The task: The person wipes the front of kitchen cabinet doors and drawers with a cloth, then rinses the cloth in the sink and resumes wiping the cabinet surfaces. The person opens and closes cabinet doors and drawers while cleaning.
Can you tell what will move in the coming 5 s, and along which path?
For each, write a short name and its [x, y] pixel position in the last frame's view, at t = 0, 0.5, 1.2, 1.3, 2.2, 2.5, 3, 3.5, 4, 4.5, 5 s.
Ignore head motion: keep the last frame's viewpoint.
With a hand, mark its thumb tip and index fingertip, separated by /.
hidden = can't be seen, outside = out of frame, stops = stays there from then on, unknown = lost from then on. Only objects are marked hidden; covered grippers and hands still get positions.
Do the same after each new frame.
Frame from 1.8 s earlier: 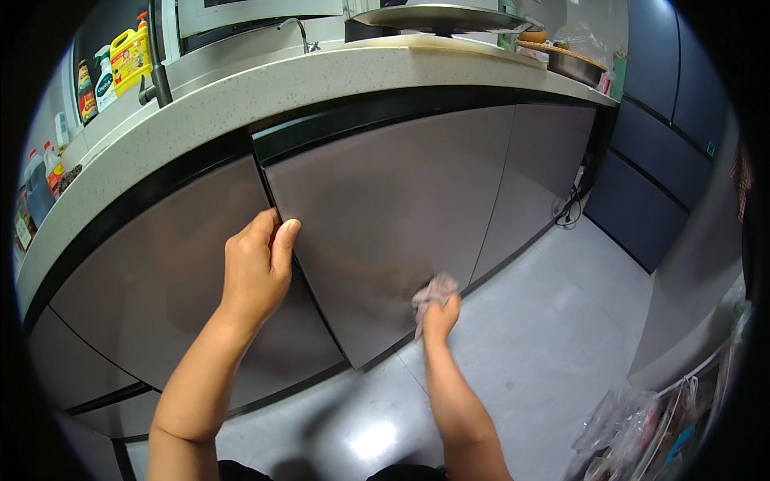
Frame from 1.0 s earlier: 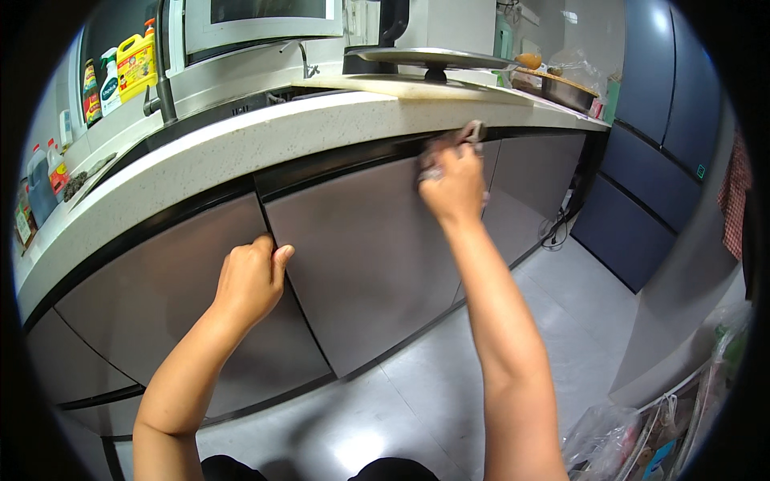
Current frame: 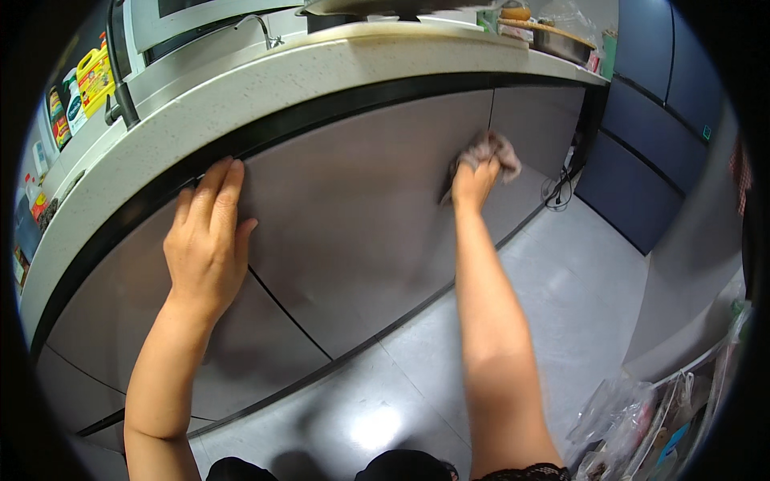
pink and grey cloth: [486, 156] [289, 261] [384, 231] [313, 165] [448, 209] [461, 253] [393, 318] [431, 291] [318, 373] [390, 312] [377, 267]
left hand: [237, 223]/[236, 163] [231, 223]/[235, 169] [233, 220]/[228, 163] [225, 220]/[217, 166] [199, 220]/[200, 175] [192, 219]/[195, 175] [189, 217]/[193, 175] [186, 214]/[193, 171] [224, 214]/[228, 162] [238, 218]/[239, 165] [240, 217]/[242, 166]
right hand: [461, 159]/[481, 139] [270, 305]/[280, 255] [356, 252]/[383, 226] [293, 222]/[323, 176] [438, 216]/[442, 203] [450, 253]/[448, 248] [392, 304]/[389, 298] [438, 283]/[433, 288] [331, 362]/[321, 362] [375, 308]/[391, 303] [353, 311]/[366, 287]

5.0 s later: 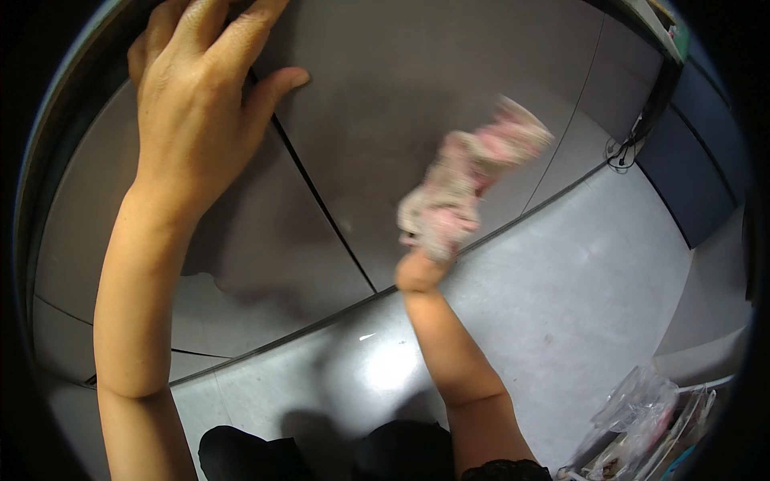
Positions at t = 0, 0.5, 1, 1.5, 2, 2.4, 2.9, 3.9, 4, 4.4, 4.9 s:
pink and grey cloth: [461, 180] [398, 300] [439, 258] [383, 286] [367, 301] [350, 225] [416, 274] [458, 170] [462, 198] outside [553, 131]
left hand: [291, 67]/outside [279, 70]/outside [289, 58]/outside [283, 62]/outside [294, 65]/outside [286, 69]/outside [274, 73]/outside [369, 120]/[400, 29] [402, 112]/[446, 30] [424, 71]/outside [530, 69]/outside
right hand: [424, 232]/[442, 204] [410, 288]/[413, 281] [408, 259]/[428, 254] [361, 296]/[372, 285] [368, 291]/[367, 287] [330, 261]/[338, 231] [416, 272]/[421, 258] [408, 192]/[427, 160] [433, 208]/[442, 181] [491, 31]/outside [533, 123]/[547, 99]

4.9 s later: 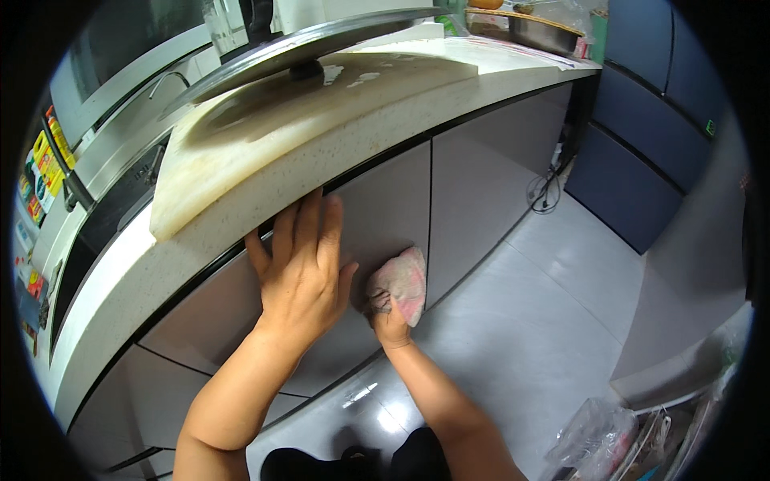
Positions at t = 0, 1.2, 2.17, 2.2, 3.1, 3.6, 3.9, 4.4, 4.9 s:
pink and grey cloth: [399, 284] [498, 140] [536, 108] [538, 107] [516, 168] [479, 186] [510, 172] [476, 242] [471, 211]
left hand: [340, 275]/[327, 204] [437, 188]/[440, 136] [445, 175]/[463, 129] [446, 175]/[463, 129] [444, 164]/[458, 135] [437, 165]/[460, 133] [441, 169]/[459, 137] [428, 184]/[439, 152] [435, 172]/[444, 146]
right hand: [380, 280]/[393, 252] [476, 148]/[480, 116] [525, 106]/[535, 93] [530, 105]/[538, 94] [506, 158]/[506, 156] [450, 195]/[469, 170] [494, 176]/[500, 167] [487, 228]/[482, 233] [452, 205]/[464, 193]

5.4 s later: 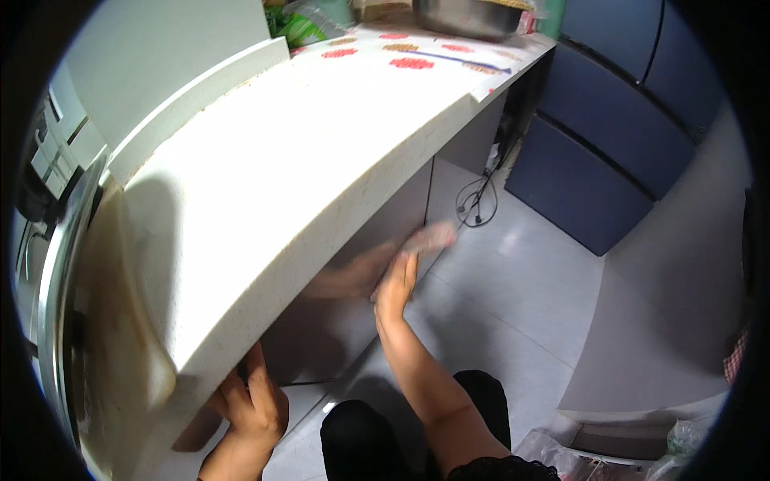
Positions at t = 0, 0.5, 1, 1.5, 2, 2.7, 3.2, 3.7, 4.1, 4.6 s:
pink and grey cloth: [421, 244] [459, 174] [460, 135] [449, 145] [514, 89] [515, 105] [448, 219] [467, 162] [450, 154] [478, 162]
left hand: [248, 366]/[244, 343] [254, 363]/[224, 344] [423, 180]/[429, 140] [419, 168]/[429, 137] [449, 146]/[461, 112] [445, 149]/[458, 114] [417, 185]/[433, 140] [430, 180]/[428, 141] [432, 180]/[431, 140] [425, 179]/[422, 135]
right hand: [402, 257]/[406, 244] [442, 183]/[446, 168] [431, 141]/[441, 111] [430, 146]/[435, 118] [505, 80]/[499, 73] [519, 92]/[516, 89] [445, 218]/[446, 209] [465, 152]/[470, 133] [430, 172]/[444, 141] [481, 151]/[485, 138]

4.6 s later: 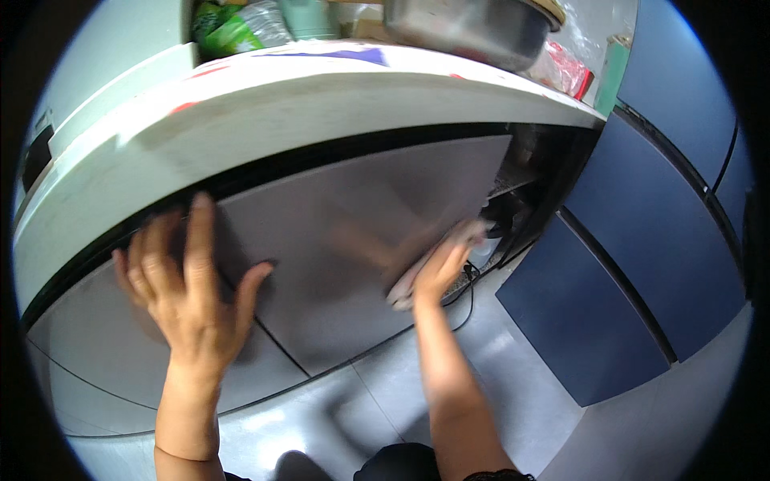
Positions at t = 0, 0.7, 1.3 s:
pink and grey cloth: [436, 259] [448, 218] [420, 249]
left hand: [255, 268]/[201, 199] [225, 281]/[171, 229] [212, 266]/[181, 216]
right hand: [445, 244]/[461, 227] [434, 227]/[453, 200] [397, 265]/[422, 238]

